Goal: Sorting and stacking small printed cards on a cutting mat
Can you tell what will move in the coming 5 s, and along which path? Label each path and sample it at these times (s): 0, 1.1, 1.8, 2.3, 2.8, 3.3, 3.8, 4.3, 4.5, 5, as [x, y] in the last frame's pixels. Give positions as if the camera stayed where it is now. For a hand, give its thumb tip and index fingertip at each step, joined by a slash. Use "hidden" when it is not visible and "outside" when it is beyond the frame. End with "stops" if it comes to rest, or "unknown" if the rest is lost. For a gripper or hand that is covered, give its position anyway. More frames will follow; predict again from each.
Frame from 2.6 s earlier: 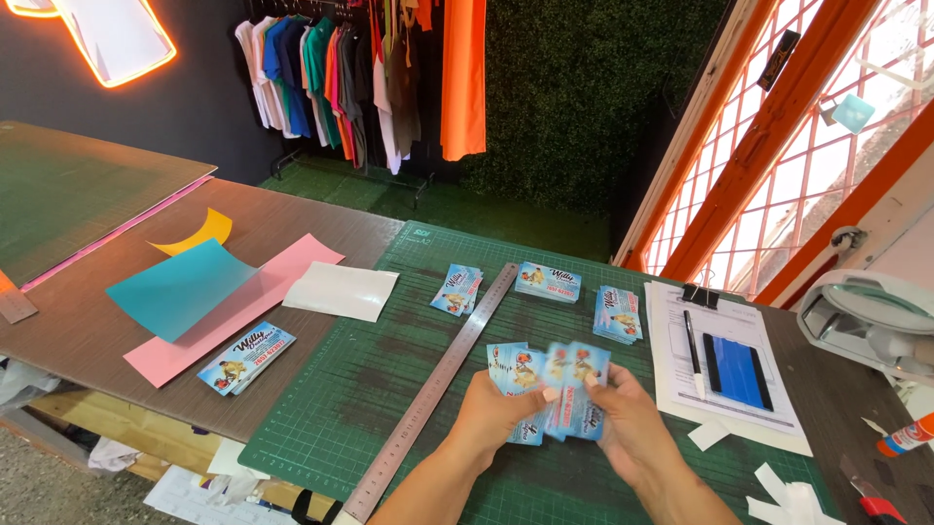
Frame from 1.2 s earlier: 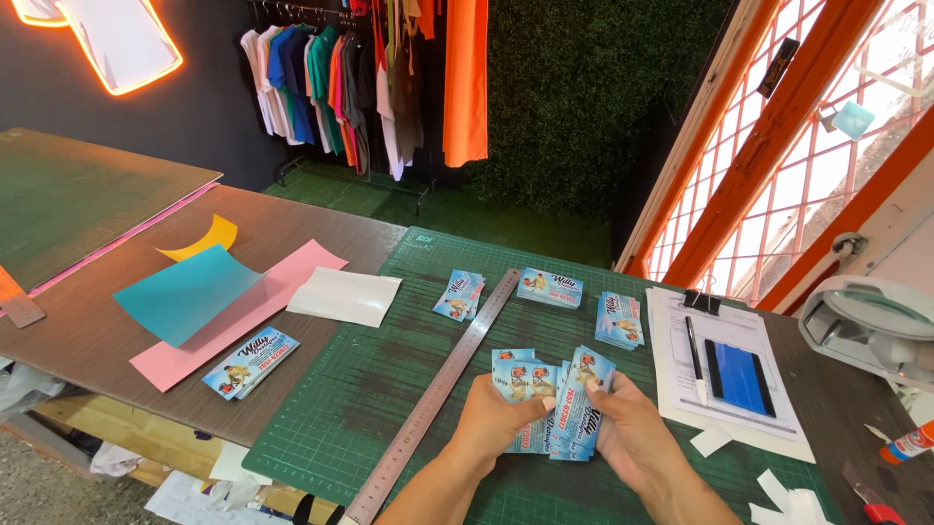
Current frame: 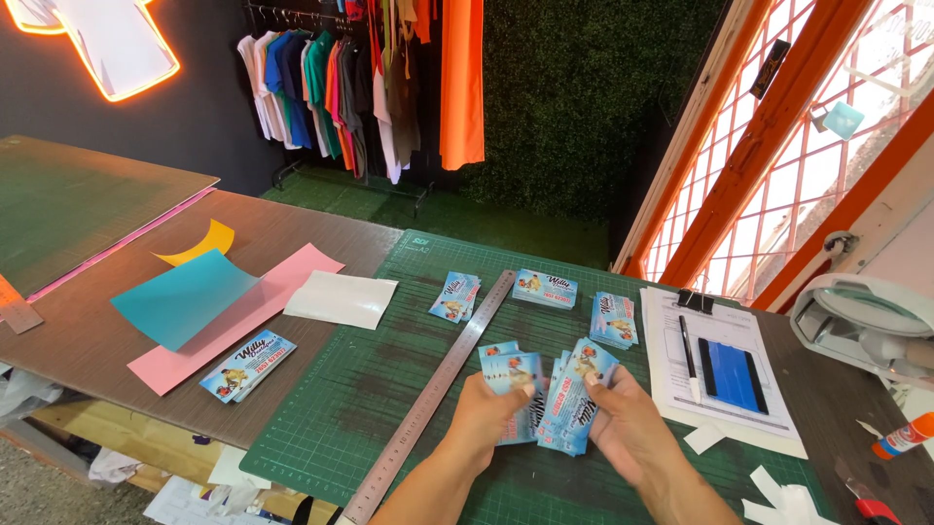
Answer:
left hand: [533, 387]/[532, 380] [516, 380]/[530, 375] [515, 382]/[539, 381] [543, 386]/[538, 390] [543, 392]/[513, 407] [543, 400]/[541, 398] [543, 378]/[533, 405] [524, 382]/[516, 415] [554, 410]/[521, 340] [547, 429]/[535, 363]
right hand: [586, 377]/[583, 358] [601, 370]/[596, 355] [601, 371]/[596, 353] [585, 381]/[580, 363] [577, 381]/[572, 367] [577, 381]/[572, 366] [587, 379]/[579, 363] [576, 378]/[572, 356] [576, 400]/[541, 381] [612, 370]/[564, 366]

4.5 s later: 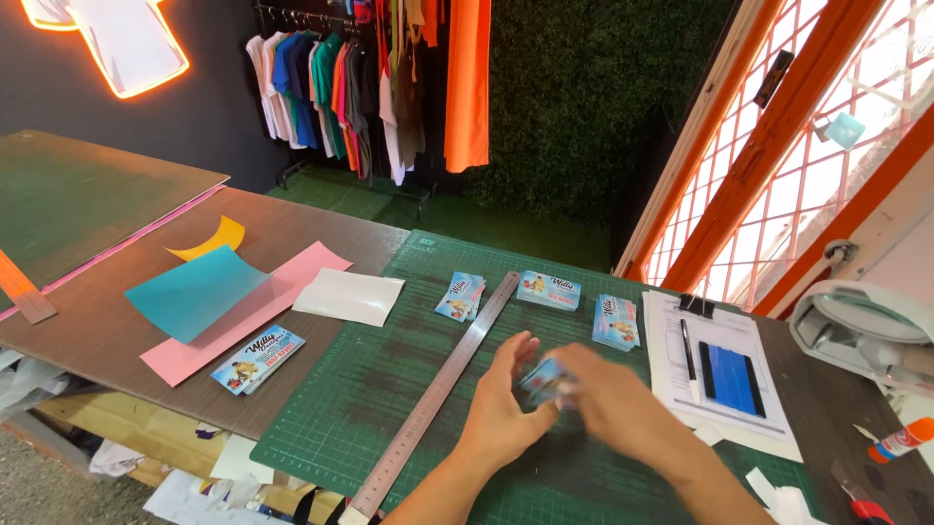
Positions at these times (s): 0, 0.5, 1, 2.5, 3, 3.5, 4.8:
stack of blue printed cards: [544, 382] [559, 399] [561, 401] [614, 305] [607, 313] hidden hidden
small batch of blue printed cards: hidden hidden hidden hidden hidden [537, 283] [539, 393]
left hand: [560, 404]/[527, 335] [552, 423]/[540, 359] [534, 427]/[547, 361] [559, 407]/[568, 380] [564, 411]/[574, 392] [550, 395]/[562, 388] [563, 403]/[560, 391]
right hand: [581, 395]/[546, 376] [616, 367]/[569, 362] [570, 427]/[549, 379] [609, 335]/[597, 285] [607, 348]/[596, 266] [547, 307]/[544, 249] [557, 386]/[557, 367]

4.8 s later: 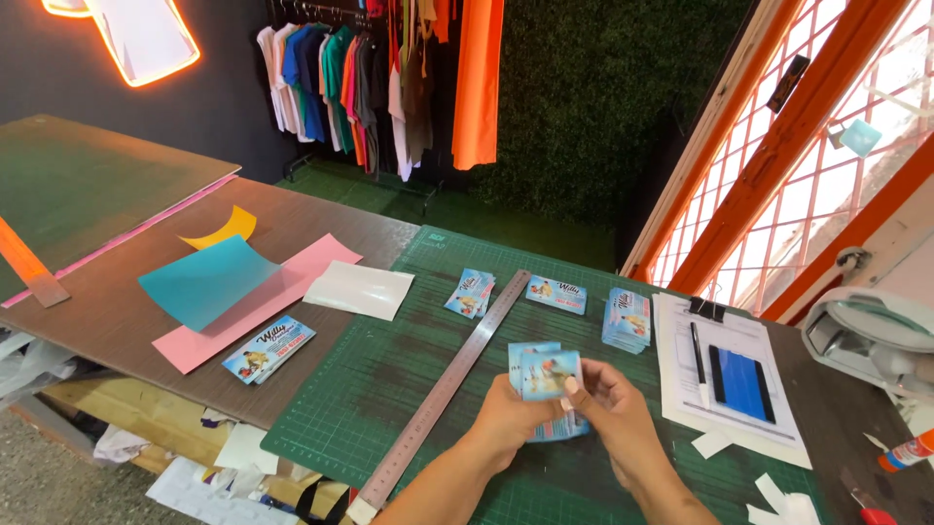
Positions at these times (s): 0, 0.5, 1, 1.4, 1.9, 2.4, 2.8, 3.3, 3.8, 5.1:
pile of blue printed cards: [626, 321] [626, 321] [626, 321] [626, 321] [626, 321] [626, 321] [626, 321] [626, 321] [626, 321] [606, 324]
small batch of blue printed cards: [547, 389] [555, 389] [556, 387] [555, 389] [550, 391] [510, 364] [541, 387] [531, 384] [524, 375] [517, 375]
left hand: [572, 400]/[568, 388] [559, 391]/[557, 379] [548, 391]/[553, 378] [563, 400]/[562, 381] [562, 390]/[557, 376] [525, 359]/[530, 354] [557, 397]/[562, 391] [548, 379]/[549, 381] [541, 370]/[547, 369] [541, 371]/[548, 371]
right hand: [567, 383]/[566, 364] [604, 367]/[606, 364] [602, 369]/[596, 363] [595, 376]/[595, 371] [588, 381]/[589, 371] [595, 400]/[573, 367] [601, 412]/[567, 365] [641, 337]/[641, 300] [638, 301]/[639, 263] [603, 301]/[634, 295]

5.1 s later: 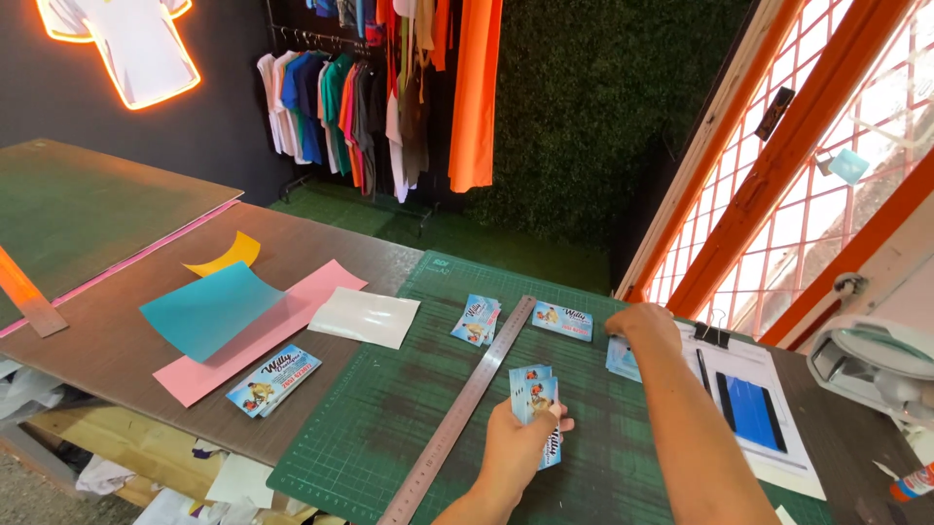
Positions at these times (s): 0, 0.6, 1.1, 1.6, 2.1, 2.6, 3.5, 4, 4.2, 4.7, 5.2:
pile of blue printed cards: [623, 357] [625, 355] [623, 351] [641, 347] [634, 353] [631, 338] [668, 403] [666, 393] [670, 388] [682, 398] [664, 408]
small batch of blue printed cards: [536, 410] [536, 412] [526, 391] [524, 413] [520, 411] stops
left hand: [556, 404]/[562, 404] [554, 409]/[562, 409] [538, 407]/[493, 358] [520, 402]/[491, 359] [527, 404]/[513, 364] [532, 406]/[536, 371] [624, 412]/[604, 381] [621, 423]/[609, 379] [621, 427]/[584, 363] [623, 435]/[619, 386] [586, 446]/[586, 365]
right hand: [610, 330]/[640, 323] [599, 349]/[628, 338] [599, 346]/[627, 346] [617, 338]/[654, 333] [604, 338]/[637, 342] [608, 330]/[627, 325] [612, 358]/[621, 321] [632, 332]/[633, 311] [633, 372]/[602, 365] [635, 425]/[637, 392] [621, 437]/[586, 376]

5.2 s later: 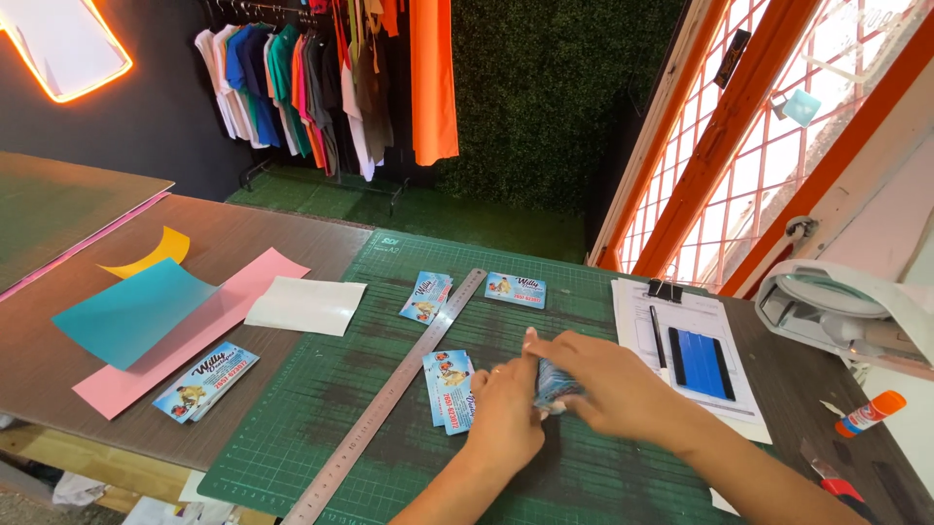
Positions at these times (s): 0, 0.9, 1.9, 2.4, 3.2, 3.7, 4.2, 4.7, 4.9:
pile of blue printed cards: [556, 384] [590, 382] [569, 363] [587, 294] [578, 309] stops
neat stack of blue printed cards: [515, 290] [515, 290] [515, 290] [515, 290] [515, 290] [513, 290] [518, 279] [533, 371] [531, 375]
left hand: [532, 416]/[528, 335] [548, 393]/[559, 348] [560, 387]/[526, 311] [554, 375]/[526, 314] [507, 358]/[501, 319] [479, 350]/[472, 318] [477, 346]/[461, 313] [537, 366]/[547, 348] [542, 376]/[554, 356]
right hand: [562, 405]/[524, 346] [598, 351]/[577, 338] [582, 394]/[557, 320] [586, 291]/[590, 282] [582, 274]/[595, 245] [520, 307]/[522, 260] [517, 299]/[524, 266] [540, 391]/[559, 346] [536, 386]/[584, 337]

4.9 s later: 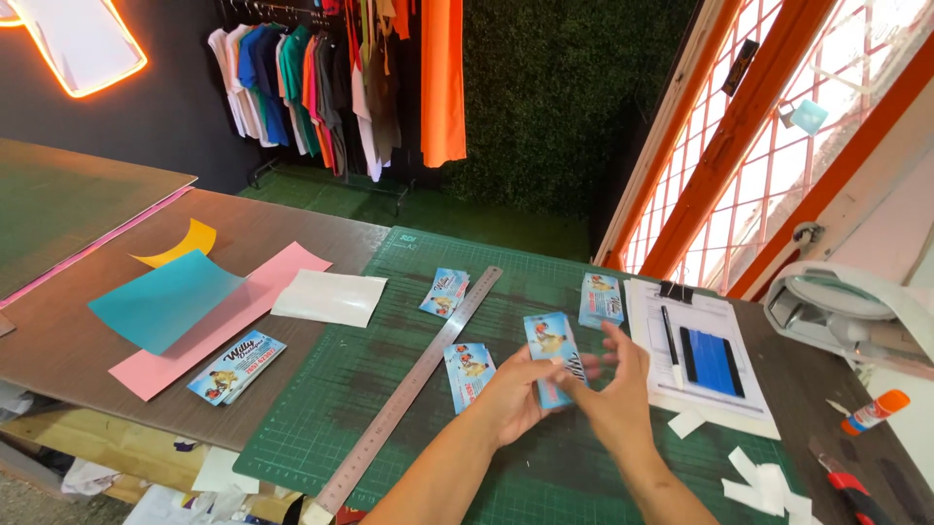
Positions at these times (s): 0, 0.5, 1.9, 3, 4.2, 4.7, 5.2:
neat stack of blue printed cards: [555, 359] [572, 365] [575, 362] [581, 360] [576, 365] [581, 361] [591, 356]
left hand: [565, 360]/[575, 343] [578, 374]/[569, 353] [565, 363]/[559, 346] [544, 354]/[551, 343] [572, 363]/[561, 345] [562, 354]/[558, 341] [569, 362]/[569, 348]
right hand: [559, 370]/[603, 325] [582, 358]/[601, 358] [602, 345]/[592, 332] [622, 345]/[617, 333] [598, 355]/[595, 334] [614, 345]/[606, 328] [629, 349]/[625, 320]

